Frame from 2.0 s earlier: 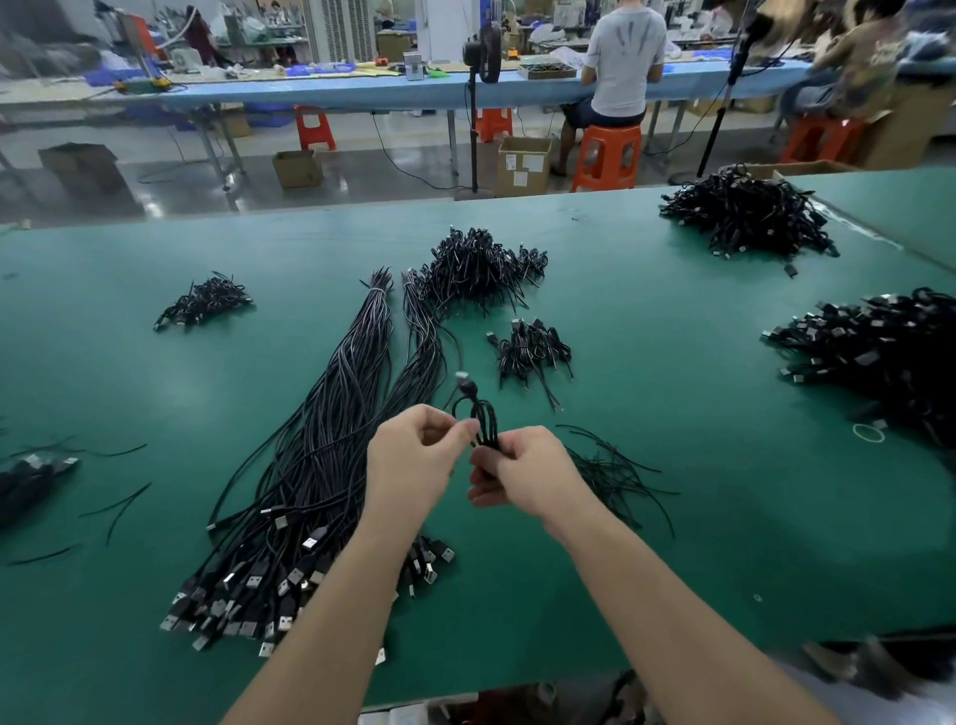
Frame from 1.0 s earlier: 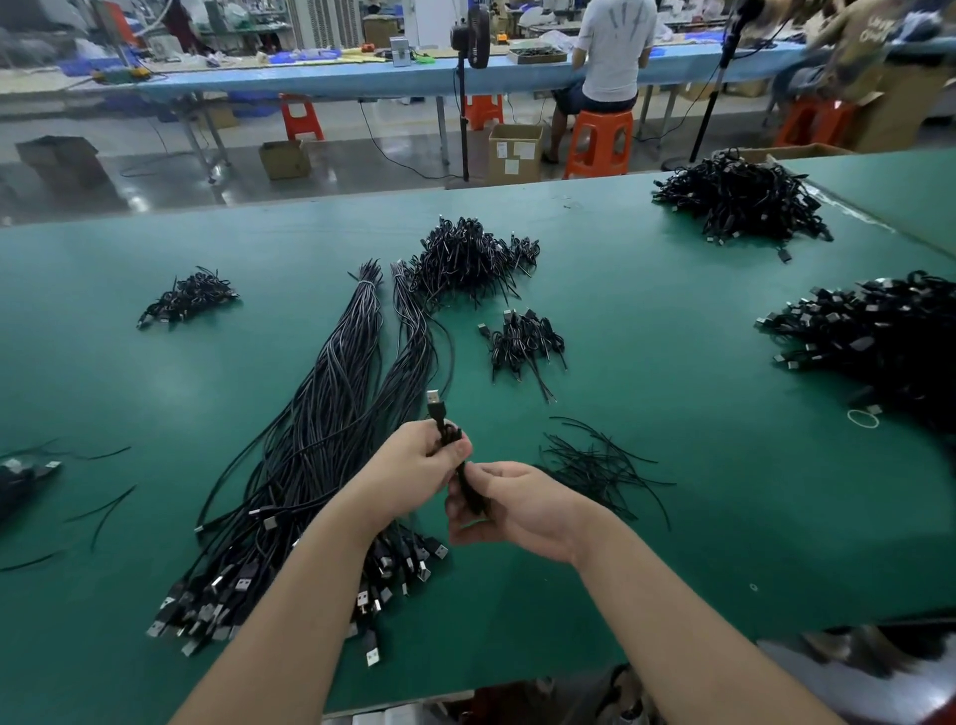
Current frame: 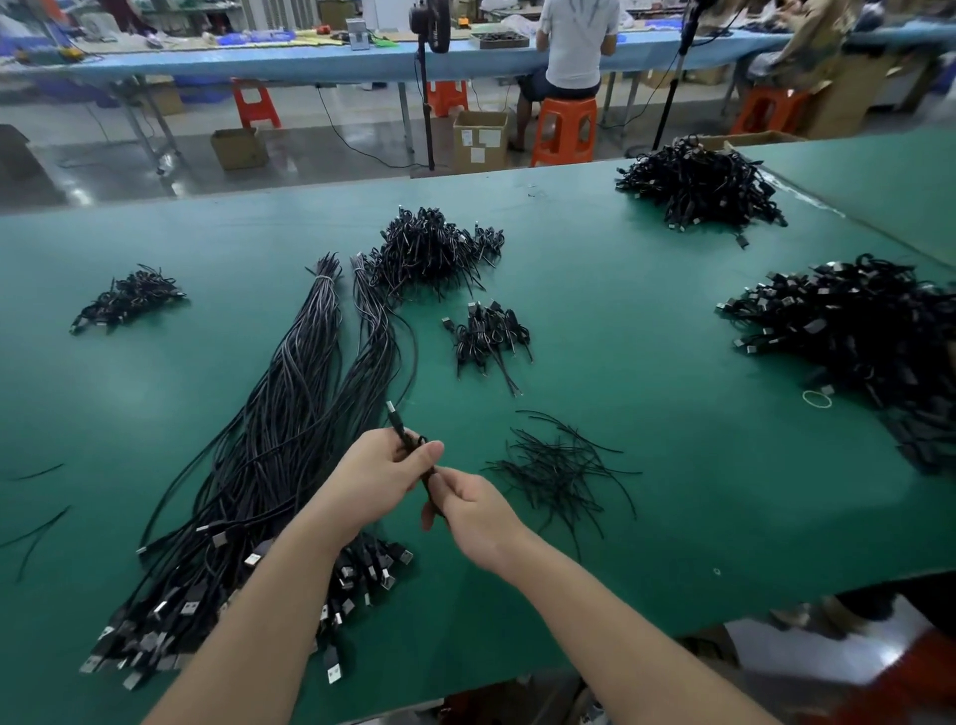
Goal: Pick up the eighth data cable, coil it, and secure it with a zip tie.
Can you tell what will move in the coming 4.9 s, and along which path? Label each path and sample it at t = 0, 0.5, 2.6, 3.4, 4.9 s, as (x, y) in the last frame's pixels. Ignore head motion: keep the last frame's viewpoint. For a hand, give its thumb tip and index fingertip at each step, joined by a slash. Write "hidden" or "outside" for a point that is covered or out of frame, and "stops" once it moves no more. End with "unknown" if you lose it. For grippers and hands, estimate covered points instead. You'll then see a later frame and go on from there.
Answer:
black USB data cable: (418, 456) (416, 444) hidden (439, 443) (421, 457)
left hand: (438, 441)/(413, 471) (431, 438)/(429, 458) (485, 444)/(506, 436) (419, 460)/(428, 461) (423, 464)/(426, 494)
right hand: (433, 474)/(416, 504) (418, 467)/(414, 481) unknown

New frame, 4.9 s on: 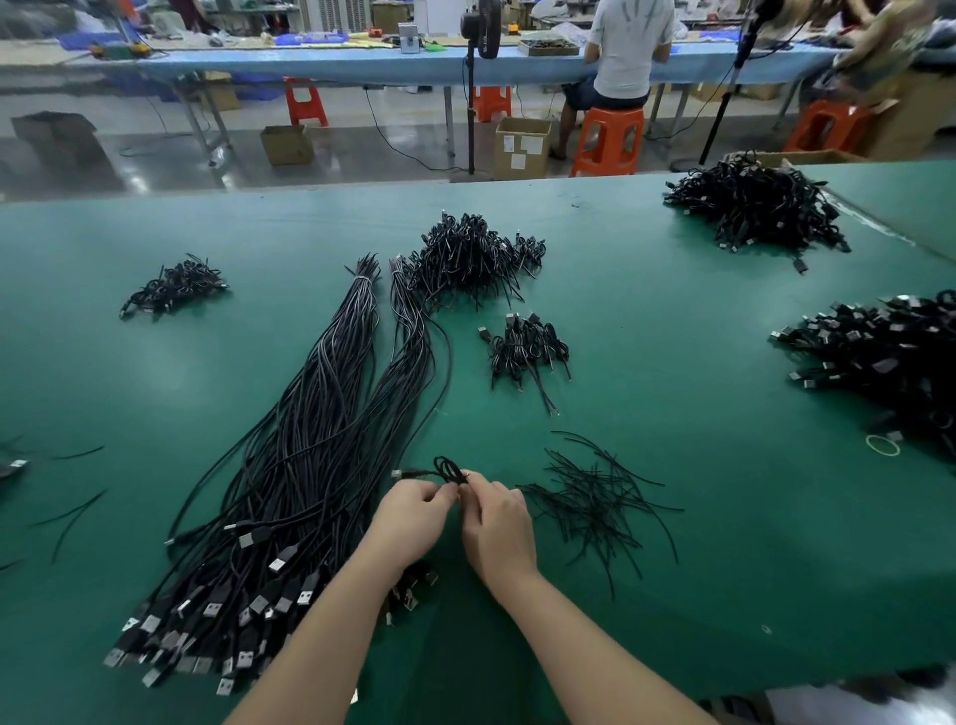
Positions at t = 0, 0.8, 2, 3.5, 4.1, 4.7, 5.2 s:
black USB data cable: (451, 472) (456, 491) hidden (462, 487) (463, 487) (470, 443) (464, 475)
thin black twist tie: (456, 486) hidden hidden (462, 471) (466, 472) (462, 459) (452, 466)
left hand: (453, 480)/(454, 513) (452, 513)/(448, 491) (454, 518)/(443, 521) (443, 469)/(452, 471) (450, 478)/(452, 485) (457, 458)/(460, 470) (434, 458)/(435, 465)
right hand: (467, 484)/(460, 471) (460, 499)/(454, 519) (463, 515)/(461, 531) (455, 463)/(439, 483) (467, 467)/(449, 489) (475, 453)/(456, 441) (472, 446)/(446, 484)

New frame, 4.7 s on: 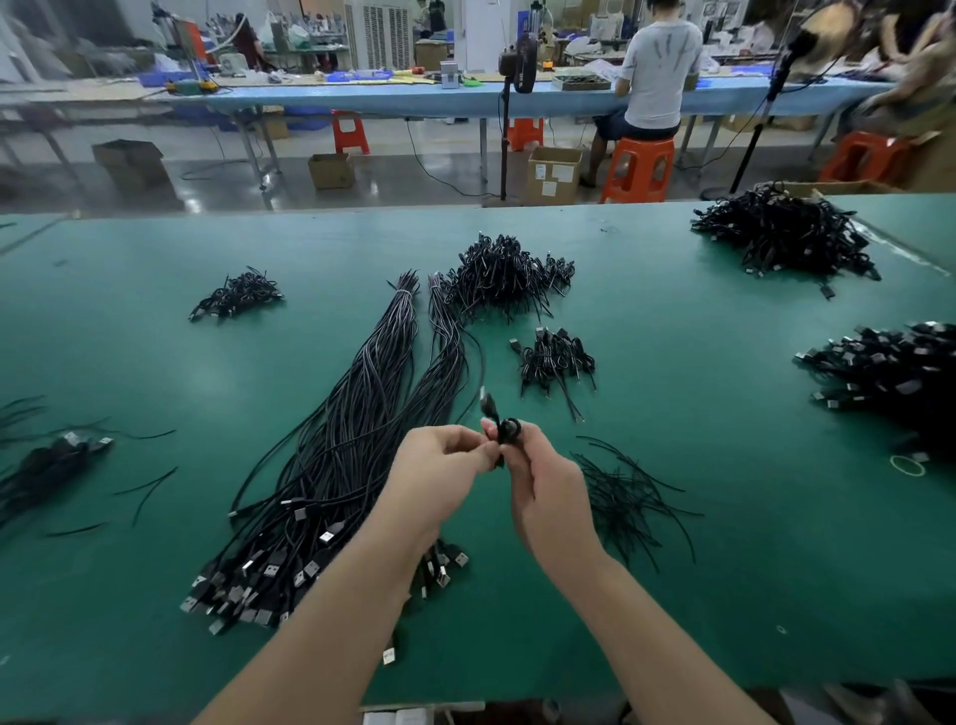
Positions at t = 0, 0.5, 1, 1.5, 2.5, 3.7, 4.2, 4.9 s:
black USB data cable: (505, 432) (498, 461) (482, 436) (474, 440) (473, 445) (501, 444) (487, 446) (513, 456)
thin black twist tie: (497, 445) (488, 451) (478, 430) (465, 436) (475, 454) (483, 438) (482, 441) (492, 445)
left hand: (493, 445)/(495, 455) (472, 444)/(473, 449) (469, 431)/(477, 438) (458, 439)/(462, 442) (470, 458)/(471, 466) (466, 434)/(470, 436) (468, 444)/(474, 455) (476, 439)/(476, 444)
right hand: (509, 440)/(492, 429) (505, 437)/(481, 470) (482, 435)/(469, 421) (495, 428)/(481, 433) (484, 457)/(469, 432) (496, 421)/(488, 458) (490, 447)/(473, 434) (495, 434)/(483, 453)

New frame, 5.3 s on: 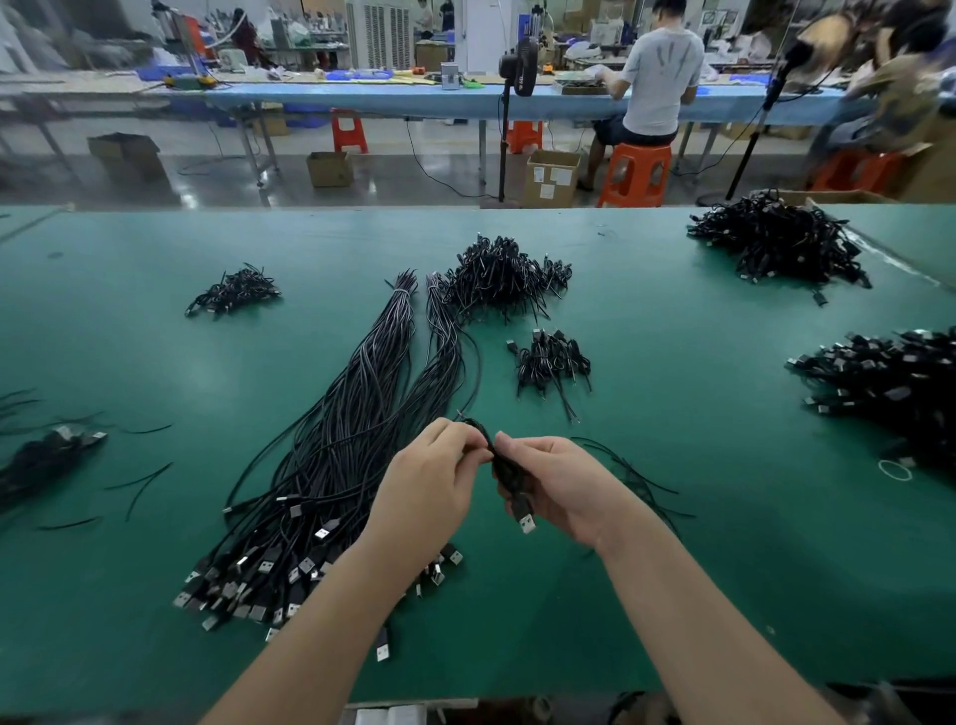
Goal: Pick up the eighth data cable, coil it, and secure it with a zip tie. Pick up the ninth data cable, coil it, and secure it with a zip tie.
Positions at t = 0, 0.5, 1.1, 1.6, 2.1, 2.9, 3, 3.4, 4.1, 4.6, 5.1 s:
black USB data cable: (502, 465) (490, 453) (517, 446) (493, 446) (507, 436) (478, 407) (493, 387) (527, 355) stops
thin black twist tie: (491, 451) (485, 444) (499, 446) (487, 438) (506, 441) (476, 414) (492, 394) hidden hidden hidden hidden
left hand: (481, 446)/(477, 447) (475, 444)/(478, 456) (486, 439)/(487, 448) (473, 444)/(479, 447) (494, 443)/(490, 446) (474, 414)/(474, 433) (490, 395)/(490, 416) (520, 350)/(509, 359) (505, 313)/(505, 324) (396, 463)/(396, 437) (400, 460)/(402, 441)
right hand: (486, 438)/(481, 469) (485, 440)/(473, 443) (513, 408)/(501, 451) (488, 436)/(471, 438) (503, 436)/(493, 437) (471, 500)/(477, 477) (473, 498)/(479, 476) (477, 502)/(476, 488) (472, 505)/(477, 481) (471, 494)/(476, 476) (446, 520)/(415, 494)

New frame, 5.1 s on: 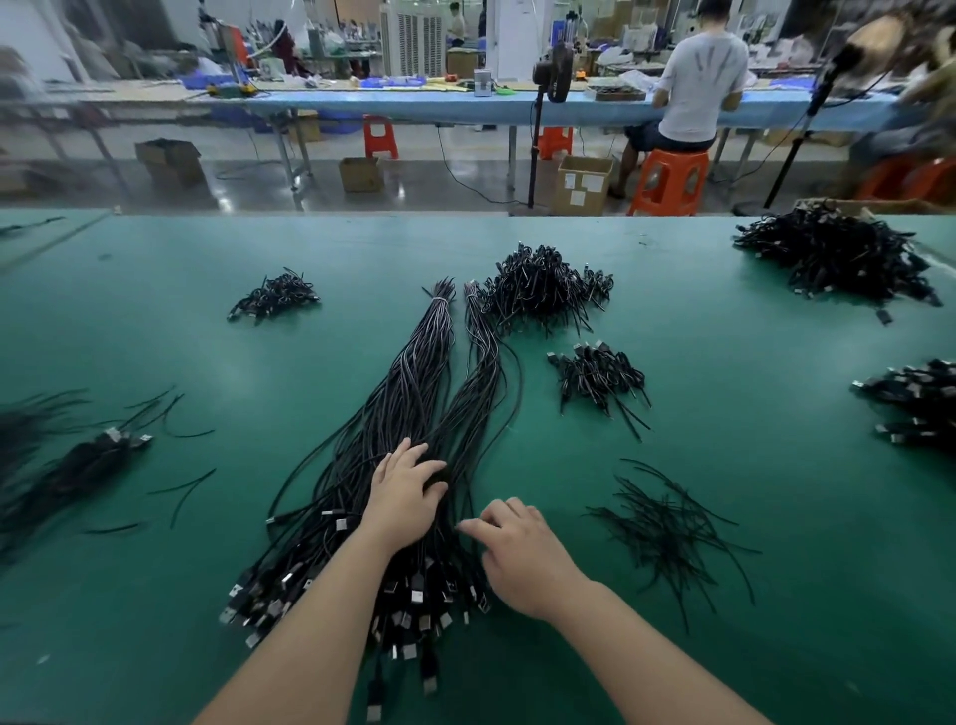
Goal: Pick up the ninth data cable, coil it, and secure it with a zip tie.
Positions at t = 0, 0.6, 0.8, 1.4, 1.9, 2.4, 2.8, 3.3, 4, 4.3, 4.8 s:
black USB data cable: (493, 445) (500, 483) (499, 471) (500, 470) (514, 446) (540, 421) (519, 470) (547, 515) (519, 527) (507, 513) (551, 475)
left hand: (442, 476)/(443, 456) (443, 476)/(443, 456) (466, 491)/(443, 456) (457, 480)/(443, 457) (477, 448)/(473, 373) (540, 427)/(552, 434) (509, 494)/(512, 495) (577, 403)/(607, 423) (584, 435)/(604, 479) (555, 415)/(581, 451) (581, 426)/(624, 466)
right hand: (491, 543)/(459, 513) (477, 524)/(483, 530) (481, 497)/(487, 493) (492, 466)/(495, 451) (511, 457)/(498, 435) (566, 407)/(547, 413) (664, 328)/(616, 328) (595, 372)/(564, 386) (594, 380)/(558, 406) (621, 365)/(569, 404) (543, 389)/(522, 433)

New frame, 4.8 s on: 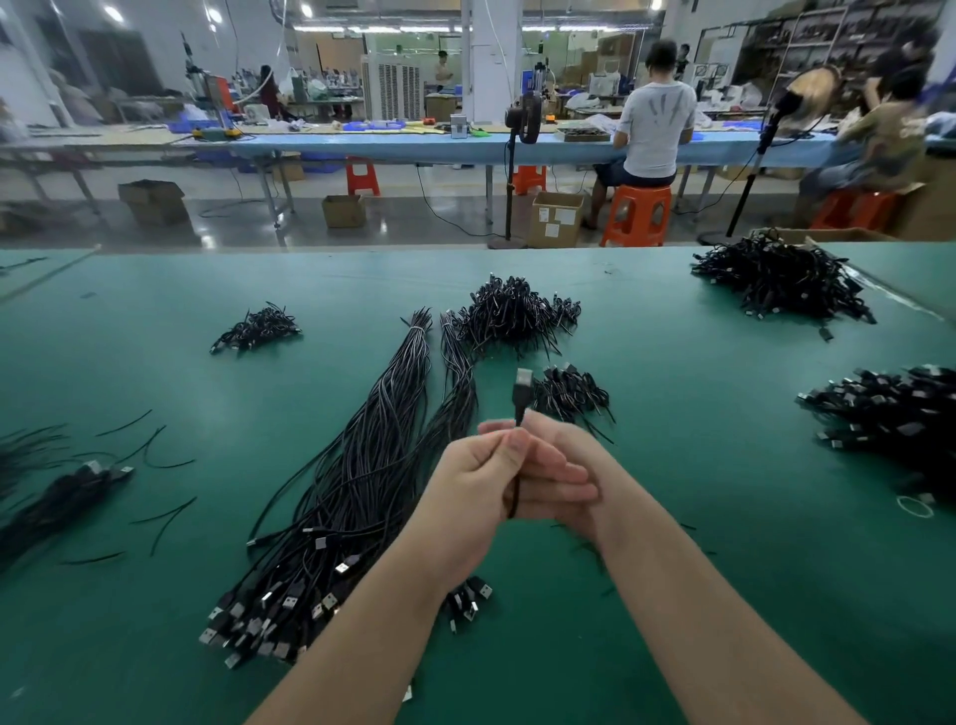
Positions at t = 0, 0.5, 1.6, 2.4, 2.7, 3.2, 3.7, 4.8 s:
black USB data cable: (515, 486) (483, 422) (488, 461) (506, 483) (506, 483) (459, 483) (452, 448) (489, 460)
left hand: (528, 433)/(566, 466) (456, 456)/(490, 453) (472, 398)/(517, 398) (505, 477)/(537, 480) (506, 479)/(536, 485) (429, 447)/(460, 445) (423, 402)/(454, 397) (479, 430)/(507, 435)
right hand: (499, 404)/(482, 444) (484, 396)/(468, 398) (478, 508)/(466, 518) (510, 420)/(494, 436) (511, 411)/(492, 432) (487, 459)/(465, 473) (480, 513)/(467, 521) (525, 447)/(520, 444)

